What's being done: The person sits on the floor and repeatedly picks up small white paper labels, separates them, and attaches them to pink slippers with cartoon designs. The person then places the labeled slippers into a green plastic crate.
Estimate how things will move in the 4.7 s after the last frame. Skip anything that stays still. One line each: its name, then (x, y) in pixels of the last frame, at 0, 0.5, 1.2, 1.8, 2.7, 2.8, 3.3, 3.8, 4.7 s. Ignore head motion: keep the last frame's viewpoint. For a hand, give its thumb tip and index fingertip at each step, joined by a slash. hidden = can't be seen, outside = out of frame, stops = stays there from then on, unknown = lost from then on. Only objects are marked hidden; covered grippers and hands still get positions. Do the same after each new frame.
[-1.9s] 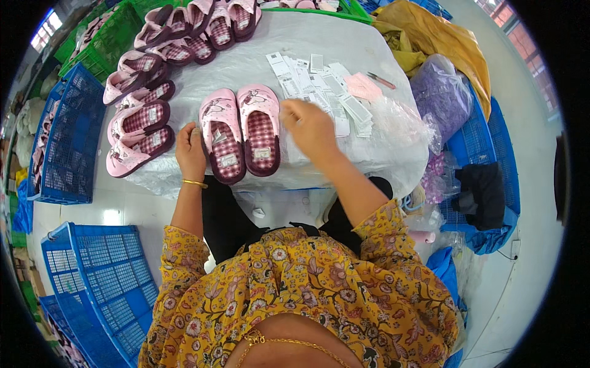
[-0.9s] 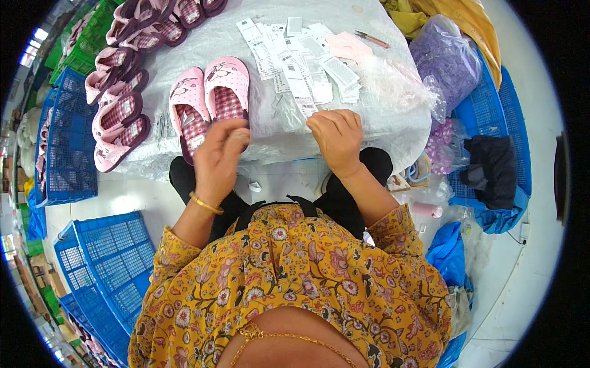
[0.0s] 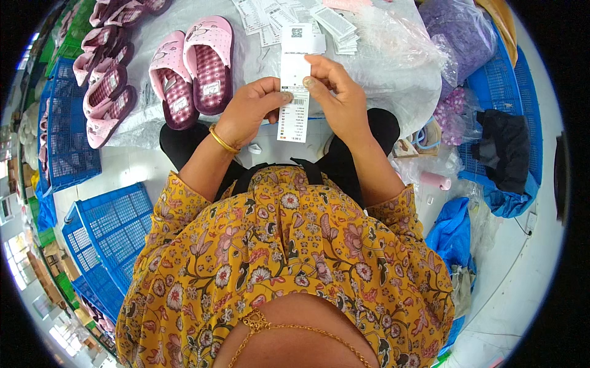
long white printed label: (295, 83) (295, 92) (298, 96) (299, 91) (293, 105) (293, 102) (298, 82) (285, 74) hidden
pink paper hang tag: hidden hidden hidden hidden outside outside (331, 64) (344, 71) (351, 62)
left hand: (289, 96)/(294, 96) (289, 106)/(294, 102) (296, 103)/(292, 94) (300, 71)/(298, 73) (290, 86)/(289, 88) (289, 82)/(288, 85) (297, 64)/(299, 64) (278, 57)/(280, 57) (358, 37)/(358, 40)
right hand: (306, 84)/(309, 60) (303, 106)/(307, 78) (308, 104)/(310, 98) (354, 6)/outside outside outside (312, 54)/(314, 49) (358, 57)/(354, 50) (365, 103)/(367, 93)

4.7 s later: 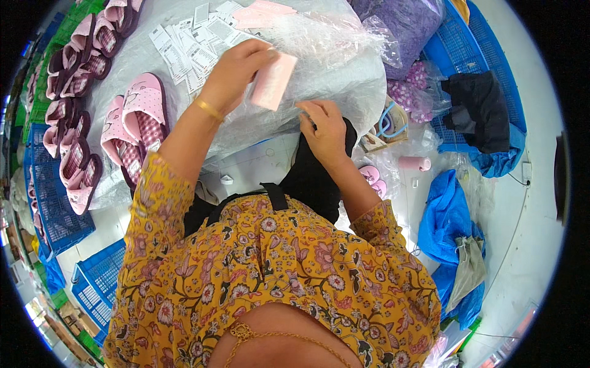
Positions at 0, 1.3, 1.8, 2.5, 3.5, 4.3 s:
pink paper hang tag: (274, 81) (296, 90) (296, 108) (303, 110) hidden hidden
thin tag string: hidden (326, 151) (307, 162) (308, 165) (274, 133) hidden
left hand: (273, 54)/(276, 55) (294, 69)/(297, 71) (294, 98)/(295, 96) (296, 115)/(298, 105) (271, 129)/(268, 127) (235, 43)/(223, 47)
right hand: (305, 115)/(302, 105) (329, 109)/(341, 92) (304, 110)/(315, 92) (308, 116)/(310, 102) (275, 141)/(278, 128) (284, 128)/(284, 125)

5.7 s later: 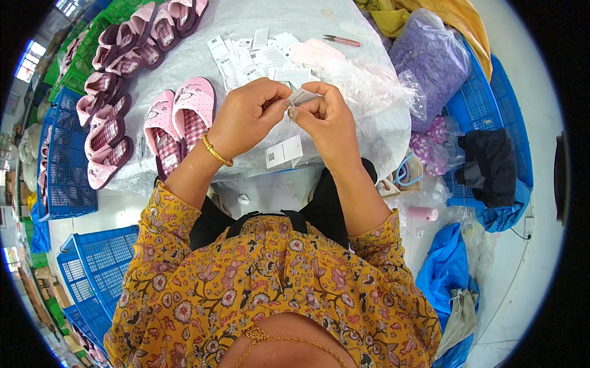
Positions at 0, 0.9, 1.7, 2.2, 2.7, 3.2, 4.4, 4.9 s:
long white printed label: (284, 152) (290, 152) (287, 176) (298, 169) (291, 168) (290, 160) (283, 157) (275, 168)
thin tag string: (291, 107) (294, 113) (298, 148) hidden hidden hidden (287, 111) (274, 140)
small white paper tag: (302, 95) (303, 104) (291, 178) hidden hidden hidden hidden hidden
small white paper tag: hidden hidden hidden (281, 101) (274, 92) (271, 90) (279, 102) (269, 141)
left hand: (284, 105)/(284, 97) (287, 111)/(289, 106) (289, 141)/(288, 138) (283, 111)/(283, 98) (272, 98)/(269, 93) (265, 91)/(261, 90) (280, 108)/(277, 104) (273, 135)/(276, 137)
right hand: (292, 112)/(304, 91) (298, 115)/(304, 100) (300, 156)/(301, 144) (303, 155)/(302, 142) (304, 149)/(302, 145) (296, 131)/(296, 124) (290, 112)/(289, 103) (282, 140)/(283, 135)

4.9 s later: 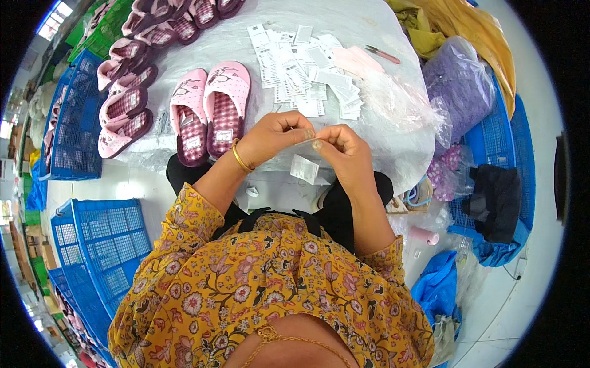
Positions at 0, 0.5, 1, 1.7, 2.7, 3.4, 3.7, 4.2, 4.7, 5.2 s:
pink cartoon slipper: (189, 117) (189, 117) (189, 117) (189, 117) (189, 117) (189, 117) (190, 121) (211, 118) stops
pink cartoon slipper: (226, 108) (226, 108) (230, 108) (241, 105) (251, 100) (241, 102) (244, 95) stops
long white printed label: (304, 169) (289, 175) (221, 166) (236, 169) (233, 178) hidden hidden hidden hidden hidden
pink paper hang tag: hidden hidden hidden hidden hidden (231, 166) (228, 166) (233, 167) (242, 170) (245, 169)
thin tag string: (308, 141) (265, 127) (224, 115) hidden hidden (206, 99) (210, 101) (215, 116) hidden hidden
left hand: (308, 136)/(309, 138) (283, 150)/(282, 147) (215, 110)/(217, 104) (215, 113)/(219, 111) (220, 105)/(220, 101) (191, 88)/(194, 83) (185, 103)/(188, 98) (212, 116)/(218, 103) stops
right hand: (316, 143)/(318, 138) (296, 157)/(298, 151) (225, 121)/(230, 114) (230, 128)/(238, 116) (231, 121)/(239, 108) (211, 101)/(215, 95) (206, 107)/(209, 106) (216, 118)/(217, 114) (226, 120)/(222, 107) (226, 119)/(224, 104)

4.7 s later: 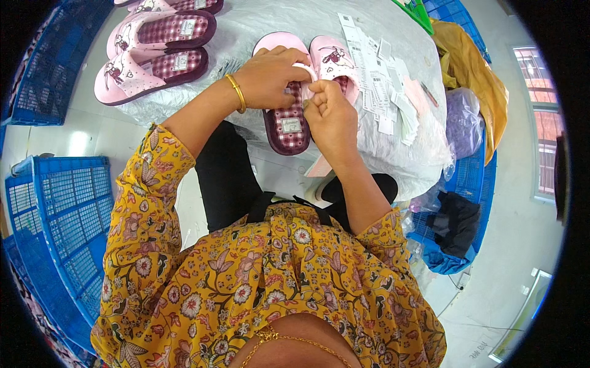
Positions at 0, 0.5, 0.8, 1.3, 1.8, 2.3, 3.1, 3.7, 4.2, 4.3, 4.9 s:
pink paper hang tag: (320, 167) (321, 165) (320, 166) (313, 160) (305, 159) (337, 151) (326, 132) (326, 135) (322, 144) (319, 142) (317, 143)
left hand: (286, 96)/(303, 81) (288, 97)/(304, 80) (289, 91)/(301, 84) (292, 75)/(301, 70) (290, 69)/(294, 64) (301, 85)/(309, 80) (324, 98)/(326, 97) (326, 102)/(325, 97) (326, 108)/(325, 102) stops
right hand: (310, 106)/(315, 91) (310, 103)/(314, 87) (308, 98)/(313, 86) (324, 113)/(330, 102) (314, 161)/(323, 152) (352, 133)/(353, 129) (340, 115)/(345, 111) (329, 114)/(335, 111) (338, 114)/(337, 110) (339, 112)/(338, 108) (336, 112)/(337, 105)

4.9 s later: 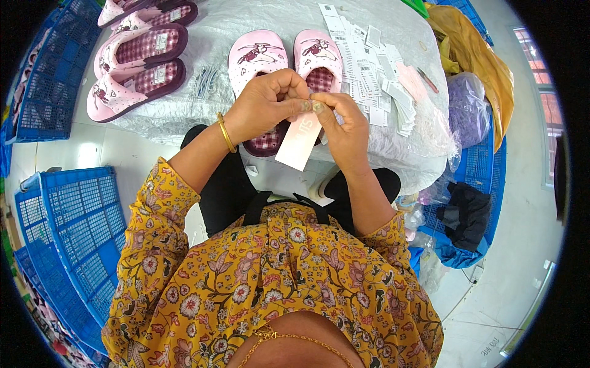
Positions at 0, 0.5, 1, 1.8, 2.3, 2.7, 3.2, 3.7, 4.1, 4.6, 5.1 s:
pink paper hang tag: (300, 142) (296, 145) (315, 13) hidden hidden hidden hidden hidden hidden hidden hidden
pair of pink cartoon slippers: hidden hidden hidden outside outside outside outside (291, 70) (308, 68) (334, 72) (334, 72)
pink paper hang tag: hidden hidden hidden hidden hidden hidden hidden hidden (395, 72) (419, 60) (409, 67)
left hand: (306, 106)/(306, 98) (299, 107)/(299, 101) (242, 78)/(239, 74) (233, 74)/(231, 72) outside outside outside (250, 61)/(268, 51) (247, 90)/(271, 68) (284, 101)/(297, 80) (378, 79)/(375, 66)
right hand: (317, 108)/(317, 100) (310, 112)/(313, 107) (284, 91)/(300, 60) unknown

